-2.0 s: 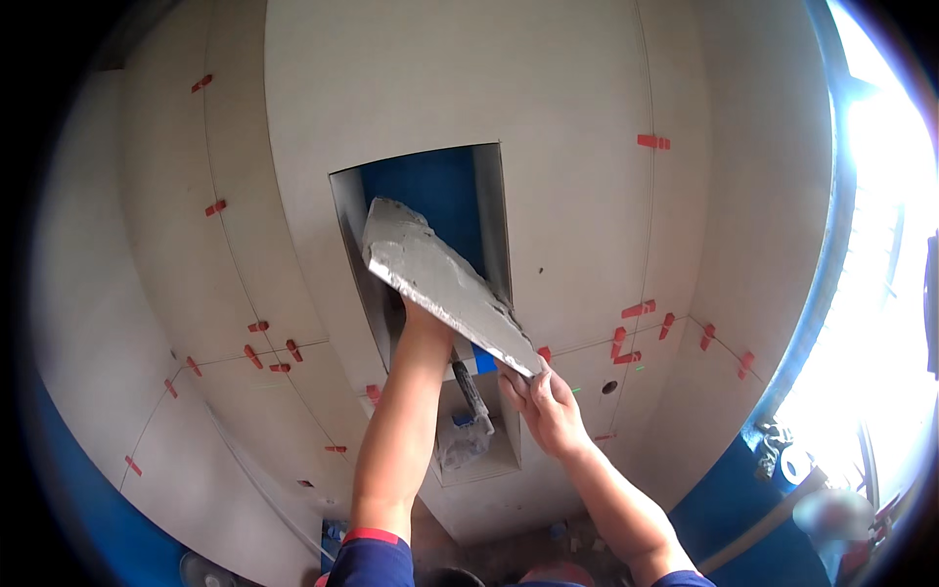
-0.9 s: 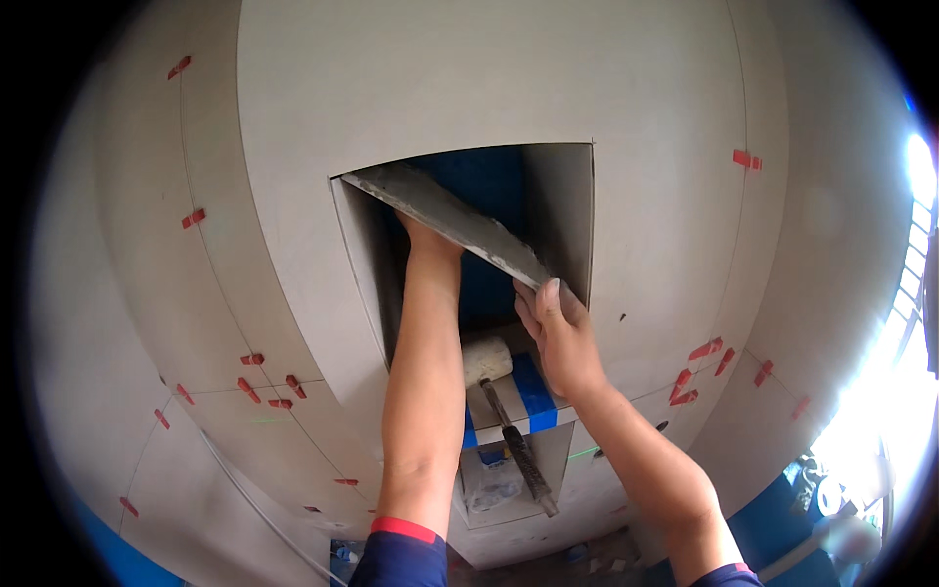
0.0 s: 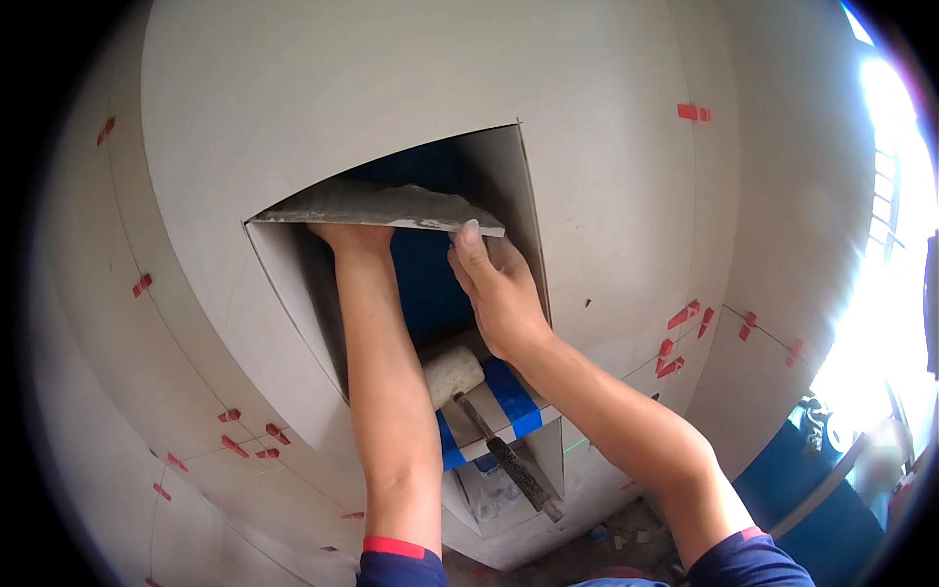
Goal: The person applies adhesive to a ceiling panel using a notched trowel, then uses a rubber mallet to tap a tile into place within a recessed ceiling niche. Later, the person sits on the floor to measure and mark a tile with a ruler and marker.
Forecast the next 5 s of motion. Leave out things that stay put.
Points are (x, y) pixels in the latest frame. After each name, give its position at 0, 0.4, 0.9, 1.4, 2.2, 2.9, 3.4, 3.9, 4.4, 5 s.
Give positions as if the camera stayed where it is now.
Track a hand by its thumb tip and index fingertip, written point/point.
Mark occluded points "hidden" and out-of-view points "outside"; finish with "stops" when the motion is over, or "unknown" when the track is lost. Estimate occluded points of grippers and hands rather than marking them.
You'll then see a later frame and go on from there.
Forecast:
gray tile coated with adhesive: (379, 210) (388, 190) (392, 173) (396, 172) (388, 174) (388, 175) (390, 173) (386, 175) (376, 169) (383, 177)
left hand: (301, 182)/(332, 154) (294, 174)/(320, 138) (290, 173)/(314, 127) (300, 193)/(327, 142) (313, 186)/(335, 149) (323, 193)/(365, 140) (328, 189)/(366, 139) (327, 193)/(372, 140) (318, 192)/(358, 142) (329, 196)/(377, 142)
right hand: (465, 227)/(450, 228) (447, 198)/(448, 185) (446, 170)/(441, 170) (449, 173)/(446, 168) (445, 173)/(444, 166) (464, 158)/(448, 158) (455, 160)/(436, 162) (438, 161)/(428, 161) (439, 266)/(462, 246) (434, 167)/(425, 160)

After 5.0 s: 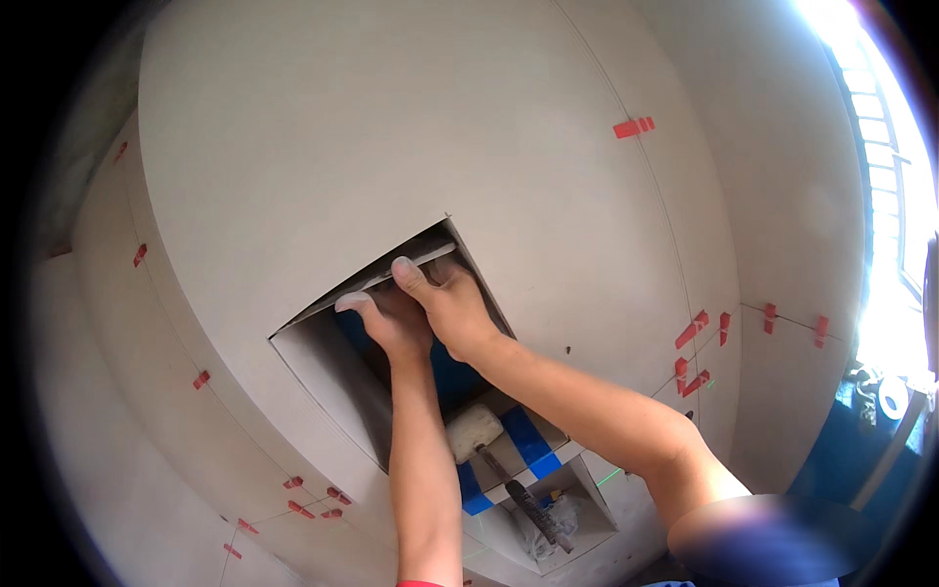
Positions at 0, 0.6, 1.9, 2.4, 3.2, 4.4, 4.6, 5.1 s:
gray tile coated with adhesive: (370, 279) (392, 273) (395, 260) (394, 259) hidden (423, 249) stops
white-headed rubber mallet: (502, 473) (502, 473) (447, 376) (439, 341) (456, 346) (448, 326) (449, 329) (453, 338)
left hand: (332, 302)/(363, 246) (374, 263)/(351, 187) (362, 258)/(367, 182) (367, 264)/(367, 182) unknown
right hand: (399, 267)/(402, 255) (412, 260)/(413, 248) (455, 384)/(457, 414) (445, 345)/(445, 372) (468, 350)/(462, 366) (455, 323)/(457, 342) (461, 334)/(462, 352) (458, 327)/(463, 350)

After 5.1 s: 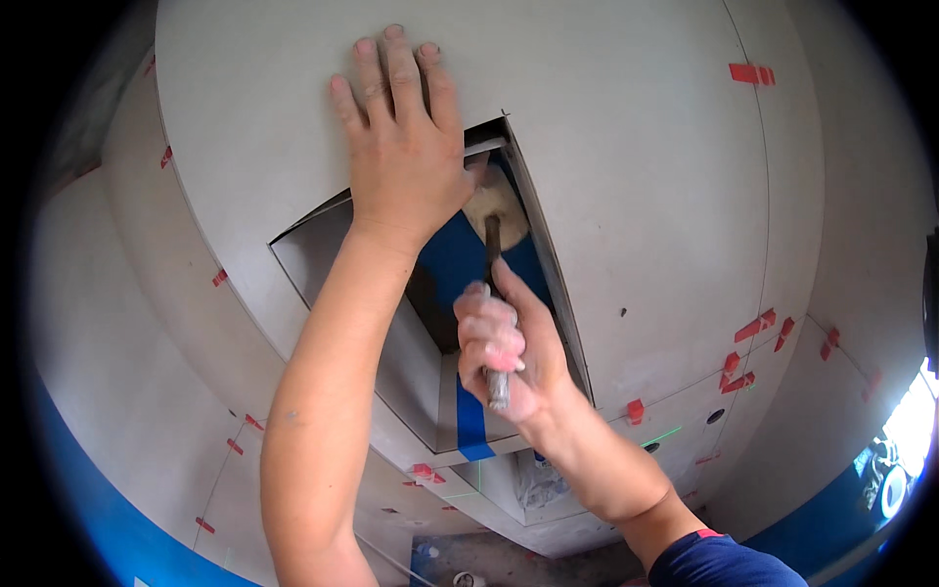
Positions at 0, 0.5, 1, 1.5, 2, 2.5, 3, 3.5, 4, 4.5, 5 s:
gray tile coated with adhesive: (472, 148) (481, 144) (359, 190) (362, 186) (361, 185) (364, 182) (364, 180) (363, 179) (364, 179) (365, 179) (397, 166)
white-headed rubber mallet: (493, 264) (496, 271) (488, 243) (486, 248) (489, 268) (485, 259) (484, 244) (483, 245) (487, 242) (485, 242) (494, 259)
left hand: (472, 148)/(436, 49) (468, 143)/(436, 56) (466, 140)/(438, 60) (460, 132)/(437, 60) (450, 115)/(437, 65) (449, 106)/(439, 66) (449, 104)/(441, 66) (450, 101)/(440, 66) (451, 102)/(439, 65) (467, 117)/(446, 66) (395, 185)/(396, 169)
right hand: (501, 253)/(500, 284) (505, 265)/(500, 290) (501, 244)/(494, 269) (499, 252)/(497, 278) (497, 263)/(489, 289) (496, 260)/(491, 285) (496, 245)/(494, 273) (494, 253)/(488, 281) (499, 247)/(494, 272) (494, 238)/(496, 266) (518, 263)/(515, 294)

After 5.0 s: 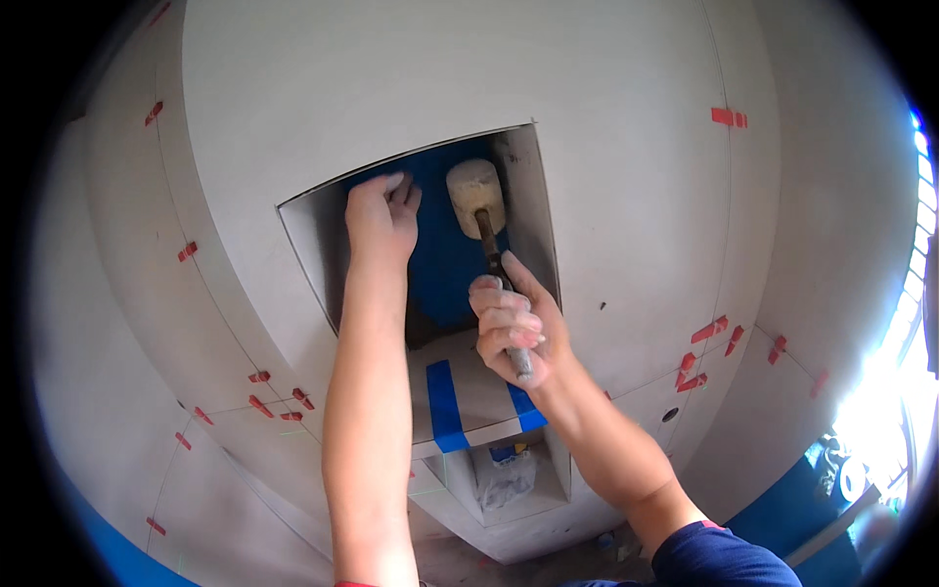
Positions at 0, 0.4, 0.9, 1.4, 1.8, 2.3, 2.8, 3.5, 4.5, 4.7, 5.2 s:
white-headed rubber mallet: (491, 252) (477, 241) (471, 230) (480, 241) (486, 266) (483, 249) (466, 279) (434, 258) (470, 278) (443, 269) (459, 267)
left hand: (395, 175)/(394, 161) (392, 164)/(388, 149) (390, 170)/(387, 152) (385, 170)/(386, 150) (353, 196)/(360, 155) (365, 132)/(370, 134) (403, 176)/(403, 200) (342, 164)/(378, 67) (385, 140)/(437, 43) (376, 143)/(433, 49) (372, 141)/(432, 47)
right hand: (510, 259)/(511, 284) (498, 239)/(499, 267) (496, 230)/(498, 256) (499, 240)/(494, 263) (509, 266)/(508, 289) (506, 240)/(508, 259) (485, 282)/(484, 305) (453, 271)/(456, 299) (482, 289)/(487, 327) (468, 279)/(476, 316) (481, 286)/(488, 331)

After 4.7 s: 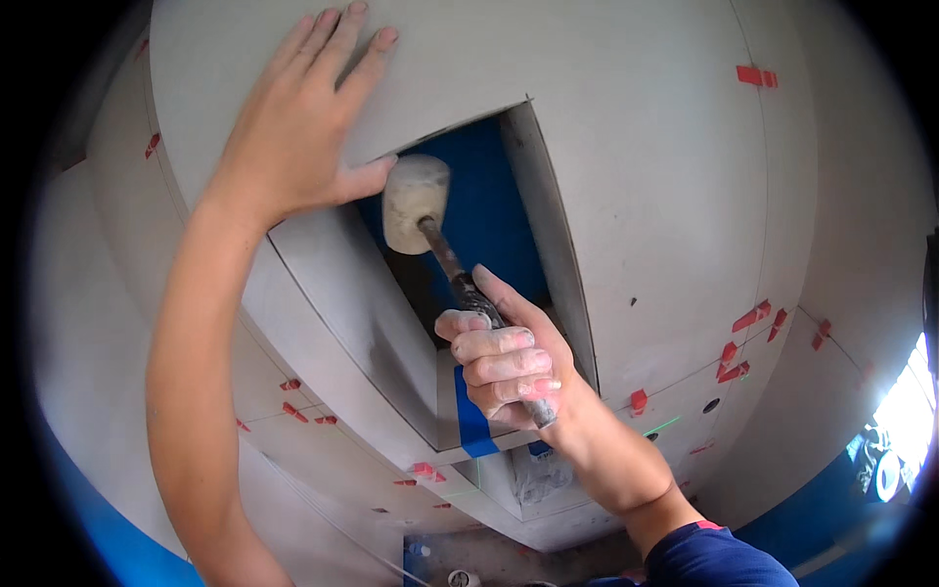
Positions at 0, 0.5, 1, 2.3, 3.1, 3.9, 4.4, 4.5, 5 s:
white-headed rubber mallet: (453, 270) (472, 266) (482, 282) (471, 260) (451, 266) (475, 271) (465, 263) (471, 265) (470, 270)
left hand: (362, 139)/(403, 25) (358, 138)/(400, 23) (369, 137)/(411, 22) (322, 160)/(394, 40) (330, 173)/(394, 28) (339, 157)/(395, 33) (337, 160)/(388, 38) (344, 156)/(395, 35) (349, 147)/(401, 34)
right hand: (485, 277)/(493, 322) (500, 284)/(508, 337) (512, 294)/(519, 343) (492, 273)/(500, 322) (463, 276)/(470, 313) (462, 284)/(479, 317) (461, 295)/(485, 332) (473, 293)/(494, 331) (474, 299)/(501, 340)

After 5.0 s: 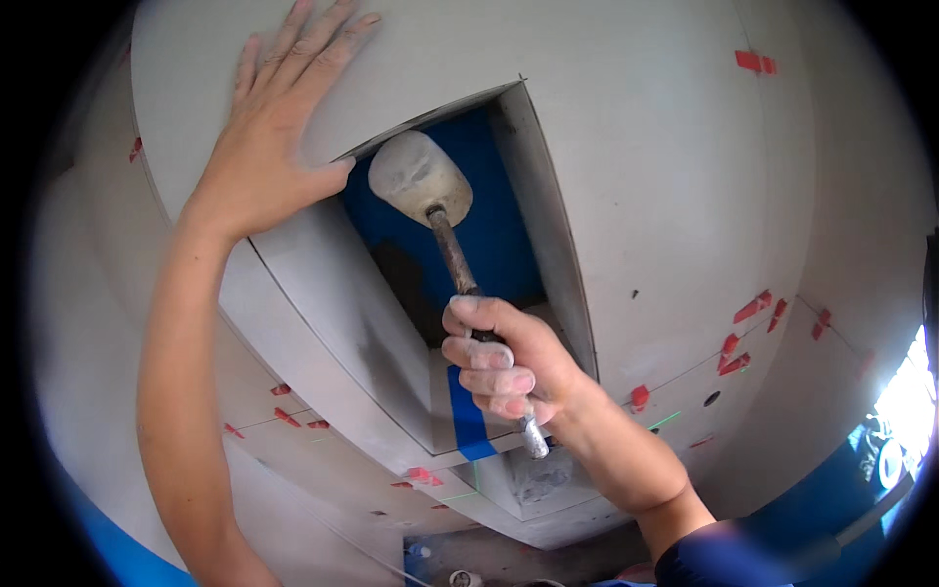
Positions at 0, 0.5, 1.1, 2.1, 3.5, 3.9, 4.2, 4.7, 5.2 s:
white-headed rubber mallet: (459, 269) (516, 420) (527, 394) (528, 392) (560, 411) (541, 409) (552, 391) (555, 397) (564, 402)
left hand: (330, 144)/(385, 23) (522, 232)/(500, 199) (644, 266)/(594, 225) (629, 265)/(586, 235) (519, 219)/(530, 239) (514, 221)/(535, 240) (511, 212)/(537, 238) stops
right hand: (464, 299)/(494, 341) (533, 452)/(559, 481) (510, 416)/(522, 431) (503, 402)/(511, 419) (566, 432)/(561, 437) (545, 439)/(560, 456) (548, 422)/(549, 432) (555, 427)/(560, 443) (567, 435)/(572, 454)

